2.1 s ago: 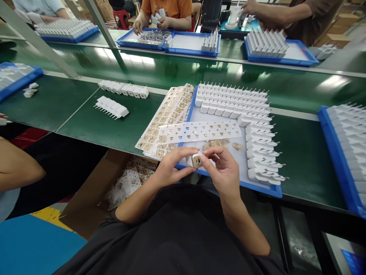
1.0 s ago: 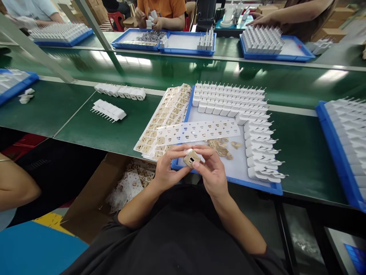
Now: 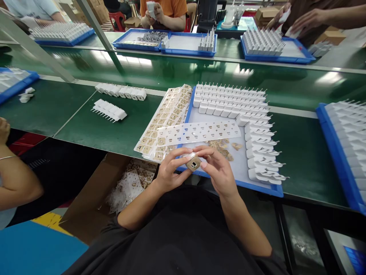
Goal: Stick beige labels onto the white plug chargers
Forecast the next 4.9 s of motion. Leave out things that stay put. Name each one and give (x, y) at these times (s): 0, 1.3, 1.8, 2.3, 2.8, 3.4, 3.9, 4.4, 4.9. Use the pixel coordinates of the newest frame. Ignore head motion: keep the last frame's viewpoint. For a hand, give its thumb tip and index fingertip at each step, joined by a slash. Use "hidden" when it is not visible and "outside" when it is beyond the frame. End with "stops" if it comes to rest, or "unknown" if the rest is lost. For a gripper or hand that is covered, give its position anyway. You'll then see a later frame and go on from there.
white plug charger: (192, 160) (125, 114) (126, 117) stops
white plug charger: (259, 175) (259, 175) (259, 175) (259, 175) (259, 175) (259, 175) (257, 173) (207, 167) (202, 163)
beige label: (194, 163) (213, 146) hidden hidden hidden hidden hidden hidden hidden
beige label: (161, 141) (161, 141) (163, 144) (165, 146) (181, 149) (207, 200) (221, 198) (208, 187) (202, 179)
left hand: (194, 168)/(193, 160) (133, 113)/(128, 108) (163, 135)/(161, 132) (163, 137)/(165, 129) (159, 133)/(159, 126) (253, 179)/(281, 173) (252, 178)/(262, 174) (206, 176)/(203, 161) (200, 173)/(204, 155)
right hand: (199, 161)/(196, 157) (218, 147)/(215, 145) (199, 148)/(194, 145) (168, 145)/(162, 142) (182, 150)/(177, 150) (217, 199)/(215, 201) (233, 197)/(232, 198) (219, 183)/(218, 184) (208, 173)/(208, 174)

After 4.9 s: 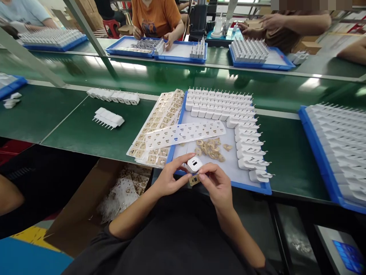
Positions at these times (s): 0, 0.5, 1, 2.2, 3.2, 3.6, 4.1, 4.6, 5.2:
white plug charger: (193, 164) (191, 167) (190, 166) (189, 162) (188, 164) (158, 144) (126, 122) (109, 114) (108, 115)
white label backing strip: (185, 133) (185, 133) (185, 133) (185, 133) (185, 133) (185, 133) (185, 133) (185, 133) (192, 129)
beige label: (194, 180) (197, 169) (195, 169) (190, 166) (189, 167) (204, 146) hidden hidden hidden
left hand: (192, 174)/(196, 156) (193, 174)/(191, 160) (193, 174)/(191, 160) (190, 171)/(184, 161) (190, 172)/(185, 161) (159, 148)/(156, 138) (129, 122)/(125, 114) (114, 115)/(109, 107) (171, 139)/(173, 136)
right hand: (199, 174)/(199, 175) (203, 163)/(202, 163) (200, 163)/(200, 162) (194, 165)/(195, 156) (193, 168)/(192, 168) (206, 149)/(204, 146) stops

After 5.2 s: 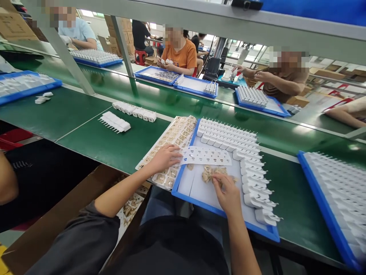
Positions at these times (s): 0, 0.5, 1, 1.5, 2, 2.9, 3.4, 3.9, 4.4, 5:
white label backing strip: (203, 156) (198, 147) (98, 186) hidden hidden hidden hidden hidden hidden hidden
sheet of beige labels: (164, 140) (164, 140) (164, 140) (164, 140) (165, 139) (184, 165) (182, 171) (176, 163) (174, 167) (176, 166)
beige label: hidden hidden hidden hidden hidden hidden hidden (207, 186) (198, 193) (194, 200)
left hand: (180, 161)/(182, 157) (172, 147)/(175, 144) (74, 205)/(73, 203) (110, 190)/(112, 189) (137, 166)/(143, 162) (201, 180)/(207, 170) (212, 182)/(217, 180) (202, 174)/(200, 182) (195, 180)/(193, 187) (196, 189)/(194, 191)
right hand: (215, 179)/(212, 177) (215, 180)/(211, 179) (211, 181)/(209, 178) (210, 180)/(209, 178) (211, 183)/(209, 180) (207, 192)/(211, 175) (215, 194)/(215, 181) (211, 205)/(209, 200) (204, 193)/(204, 185) (199, 192)/(198, 191)

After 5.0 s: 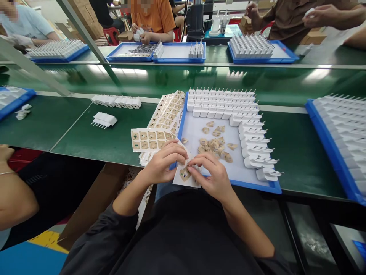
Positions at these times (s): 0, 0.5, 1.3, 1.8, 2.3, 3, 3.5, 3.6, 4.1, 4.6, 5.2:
sheet of beige labels: (164, 147) (164, 147) (168, 148) (166, 148) (166, 148) (166, 148) (166, 147) (164, 143) (177, 152) (176, 156) (178, 162)
beige label: (185, 174) (185, 171) (187, 175) (185, 171) (185, 170) (187, 175) (217, 149) (215, 148) hidden hidden hidden
left hand: (186, 164)/(184, 166) (181, 159)/(181, 164) (188, 164)/(183, 167) (180, 158)/(175, 162) (179, 157)/(175, 160) (179, 157)/(175, 160) (180, 152)/(180, 154) (185, 150)/(186, 151) (208, 152)/(207, 150) (210, 155)/(206, 158) (215, 167)/(211, 170)
right hand: (190, 166)/(189, 166) (193, 166)/(190, 164) (192, 170)/(189, 170) (193, 175)/(189, 174) (192, 176)/(189, 176) (194, 180)/(191, 182) (221, 151)/(222, 148) (221, 149)/(219, 148) (213, 158)/(218, 146) (213, 163)/(214, 152) (220, 172)/(215, 167)

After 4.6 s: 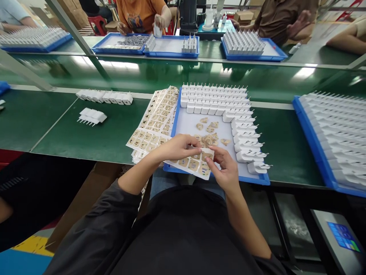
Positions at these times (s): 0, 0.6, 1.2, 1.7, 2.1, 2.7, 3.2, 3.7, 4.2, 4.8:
white plug charger: (246, 157) (246, 157) (246, 157) (246, 157) (250, 156) (201, 158) (196, 159) stops
beige label: hidden hidden (209, 167) (231, 185) (234, 188) (204, 183) (200, 174) (202, 164) (198, 161) (197, 162)
left hand: (204, 151)/(200, 154) (209, 162)/(205, 165) (206, 159)/(205, 160) (218, 157)/(222, 152) (247, 160)/(252, 153) (197, 160)/(196, 143) (197, 170)/(196, 151) (195, 171)/(195, 154) stops
right hand: (207, 159)/(208, 148) (213, 167)/(209, 163) (213, 168)/(210, 169) (239, 183)/(238, 185) (241, 186)/(240, 187) (210, 178)/(212, 178) (205, 166)/(207, 166) (208, 158)/(209, 157) (205, 156)/(207, 156) (202, 158)/(205, 156)

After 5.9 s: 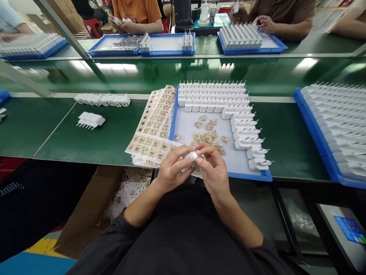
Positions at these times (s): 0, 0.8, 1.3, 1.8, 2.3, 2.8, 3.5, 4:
white plug charger: (192, 159) (170, 147) (103, 120) stops
white plug charger: hidden hidden hidden (245, 143) (245, 143) (245, 143) (242, 138) (199, 157)
beige label: (194, 163) (210, 147) hidden hidden hidden hidden hidden hidden
beige label: hidden hidden hidden hidden hidden (214, 160) (224, 178) (201, 180)
left hand: (195, 165)/(197, 161) (176, 153)/(172, 140) (109, 120)/(105, 117) (178, 140)/(180, 136) (197, 154)/(203, 145) (196, 150)/(199, 144) (245, 149)/(239, 137) (199, 167)/(196, 151)
right hand: (196, 158)/(197, 156) (214, 150)/(213, 148) (213, 141)/(210, 137) (204, 150)/(201, 149) (201, 155)/(198, 153) (216, 162)/(215, 163) (231, 176)/(230, 176) (207, 174)/(208, 175)

